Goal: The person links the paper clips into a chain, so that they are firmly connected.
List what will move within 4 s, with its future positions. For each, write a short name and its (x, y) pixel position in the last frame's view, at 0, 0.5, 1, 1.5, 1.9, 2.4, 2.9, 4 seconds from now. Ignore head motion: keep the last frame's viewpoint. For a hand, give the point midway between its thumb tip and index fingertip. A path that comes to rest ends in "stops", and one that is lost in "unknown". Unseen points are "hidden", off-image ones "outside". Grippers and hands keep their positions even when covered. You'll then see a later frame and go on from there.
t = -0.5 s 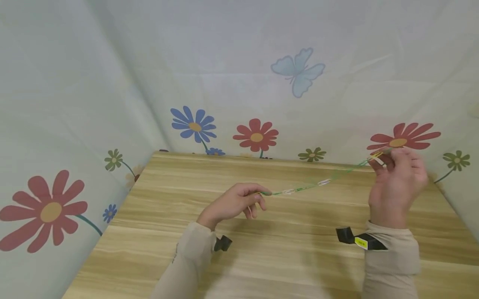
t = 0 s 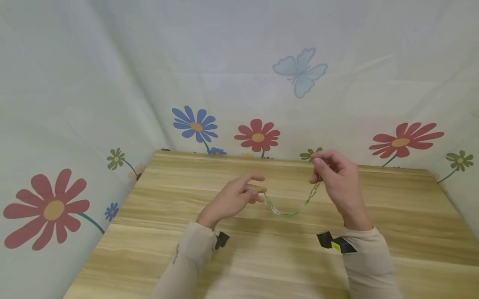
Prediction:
chain of colored paper clips: (290, 211) (269, 204) stops
left hand: (257, 185) (254, 178) (260, 178) (261, 179) (260, 173) (259, 167) (259, 166) (261, 176)
right hand: (307, 159) (268, 177) (265, 180) (262, 185) (267, 184) (268, 182) (269, 181) (262, 185)

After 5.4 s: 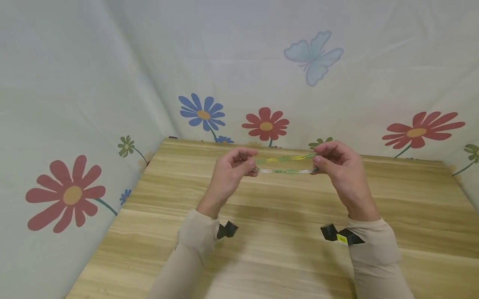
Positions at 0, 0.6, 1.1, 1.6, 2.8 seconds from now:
chain of colored paper clips: (285, 164) (277, 169) (271, 182) (278, 181) (282, 168)
left hand: (252, 158) (246, 151) (254, 163) (266, 177) (251, 161)
right hand: (306, 155) (299, 162) (283, 168) (292, 161) (301, 163)

